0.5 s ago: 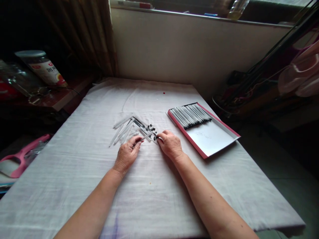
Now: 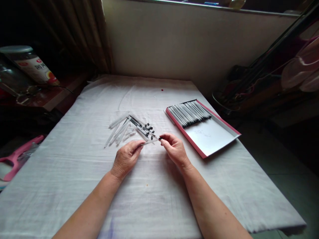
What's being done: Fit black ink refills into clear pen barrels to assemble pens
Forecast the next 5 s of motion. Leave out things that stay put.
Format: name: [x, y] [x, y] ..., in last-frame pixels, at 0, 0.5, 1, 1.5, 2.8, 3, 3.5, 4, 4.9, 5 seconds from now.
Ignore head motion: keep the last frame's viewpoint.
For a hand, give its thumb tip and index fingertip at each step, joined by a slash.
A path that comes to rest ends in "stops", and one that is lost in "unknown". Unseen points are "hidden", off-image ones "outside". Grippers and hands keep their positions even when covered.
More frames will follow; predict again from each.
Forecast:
clear pen barrel: [148, 143] [149, 142] [151, 146] [150, 146] [150, 145] [150, 145] [150, 142] [160, 134] [171, 129] [168, 131]
small black pen end plug: [159, 139] [159, 140] hidden hidden [160, 143] [160, 143] [163, 139] [169, 136] hidden hidden
left hand: [142, 147]/[146, 142] [142, 148]/[146, 143] [144, 149]/[148, 145] [144, 149]/[148, 145] [143, 149]/[147, 145] [144, 149]/[147, 144] [142, 146]/[142, 145] [153, 134]/[151, 130] [153, 127]/[152, 125] [152, 130]/[151, 129]
right hand: [161, 140]/[159, 137] [160, 141]/[157, 139] [160, 140]/[162, 150] [160, 141]/[160, 148] [160, 142]/[159, 144] [161, 142]/[159, 143] [164, 139]/[162, 140] [169, 136]/[166, 137] [180, 131]/[179, 131] [179, 133]/[177, 133]

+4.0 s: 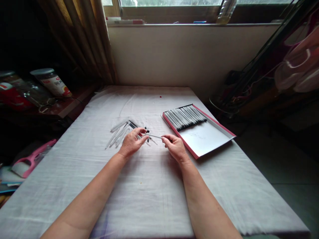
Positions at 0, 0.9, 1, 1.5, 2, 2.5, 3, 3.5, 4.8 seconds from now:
clear pen barrel: [154, 136] [164, 131] [161, 133] [152, 142] [148, 148] [147, 148] [145, 143] [172, 115] hidden
clear pen cap: hidden hidden [146, 131] [141, 142] [139, 148] [140, 149] [136, 139] hidden hidden
left hand: [148, 136]/[146, 132] [149, 130]/[148, 129] [147, 133]/[147, 132] [142, 143]/[143, 141] [141, 150]/[143, 149] [140, 151]/[143, 150] [137, 144]/[137, 136] [137, 145]/[139, 139] [124, 137]/[127, 138]
right hand: [162, 138]/[160, 138] [172, 133]/[172, 133] [170, 134]/[170, 135] [162, 141]/[162, 142] [157, 148]/[155, 152] [154, 149]/[152, 151] [156, 145]/[154, 147] [175, 119]/[176, 122] [143, 141]/[146, 142]

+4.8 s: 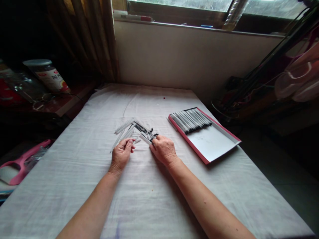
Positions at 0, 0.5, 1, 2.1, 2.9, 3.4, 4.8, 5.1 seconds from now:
clear pen barrel: [129, 137] [131, 141] [137, 141] [142, 143] [146, 144] [150, 146] [153, 148] [155, 150]
black ink refill: [149, 137] [149, 141] [150, 142] [165, 143] hidden hidden hidden hidden
left hand: [133, 140]/[135, 141] [141, 147]/[143, 140] [136, 145]/[135, 142] [136, 146]/[139, 143] [142, 148]/[144, 144] [144, 149]/[146, 146] [146, 152]/[149, 149] [147, 152]/[151, 149]
right hand: [151, 144]/[153, 145] [154, 148]/[154, 148] [154, 145]/[155, 146] [176, 140]/[174, 141] [161, 145]/[157, 142] [161, 146]/[160, 144] [163, 150]/[158, 147] [162, 148]/[160, 154]

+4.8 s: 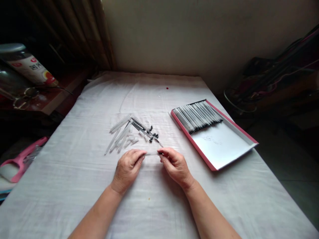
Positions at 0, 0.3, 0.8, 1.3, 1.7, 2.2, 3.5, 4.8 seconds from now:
clear pen barrel: [151, 153] [152, 156] [153, 156] [154, 156] [153, 155] [152, 154] [159, 145] [151, 156]
small black pen end plug: [159, 153] [161, 154] [165, 154] [170, 154] [169, 153] [168, 153] hidden hidden
clear pen cap: hidden hidden hidden hidden hidden hidden [136, 138] [140, 154]
left hand: [143, 158]/[147, 154] [144, 158]/[148, 155] [144, 159]/[148, 155] [142, 157]/[141, 161] [141, 157]/[141, 160] [141, 157]/[141, 155] [137, 143]/[138, 141] [144, 153]/[142, 150]
right hand: [161, 157]/[157, 152] [160, 154]/[159, 160] [162, 155]/[160, 157] [172, 150]/[169, 158] [173, 150]/[169, 157] [169, 149]/[168, 159] [170, 149]/[168, 148] [161, 159]/[157, 157]

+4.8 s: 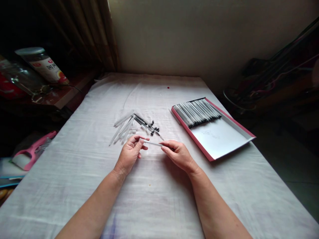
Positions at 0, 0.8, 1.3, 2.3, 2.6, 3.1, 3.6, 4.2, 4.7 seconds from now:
clear pen barrel: [152, 143] [151, 142] [183, 111] hidden hidden hidden hidden hidden hidden
clear pen barrel: hidden [119, 131] [119, 131] [122, 128] [122, 129] [127, 134] [136, 130] [130, 131] [134, 133]
black ink refill: hidden hidden hidden [152, 129] [156, 131] [158, 134] [159, 135] [160, 136] [163, 136]
left hand: [146, 139]/[144, 138] [146, 137]/[144, 137] [144, 138]/[142, 132] [121, 129]/[124, 130] [120, 134]/[121, 134] [128, 134]/[126, 135] [128, 134]/[132, 130] [123, 131]/[122, 129] [133, 139]/[137, 130]
right hand: [162, 147]/[158, 145] [159, 146]/[155, 146] [187, 114]/[185, 116] [159, 133]/[160, 133] [164, 134]/[163, 135] [168, 137]/[168, 137] [171, 136]/[170, 137] [175, 134]/[173, 135] [183, 132]/[181, 134]

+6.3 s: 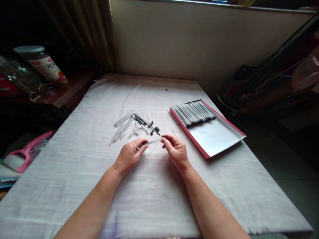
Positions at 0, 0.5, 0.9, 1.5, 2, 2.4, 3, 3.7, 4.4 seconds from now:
small black pen end plug: hidden [157, 131] [163, 126] [164, 139] stops
left hand: [147, 146]/[149, 143] [140, 142]/[142, 140] [139, 143]/[142, 139] [142, 144]/[145, 141] stops
right hand: [162, 140]/[160, 137] [161, 131]/[157, 130] [164, 129]/[160, 128] [164, 139]/[163, 137] [165, 140]/[162, 139] [164, 141]/[162, 139] [165, 141]/[164, 142] stops

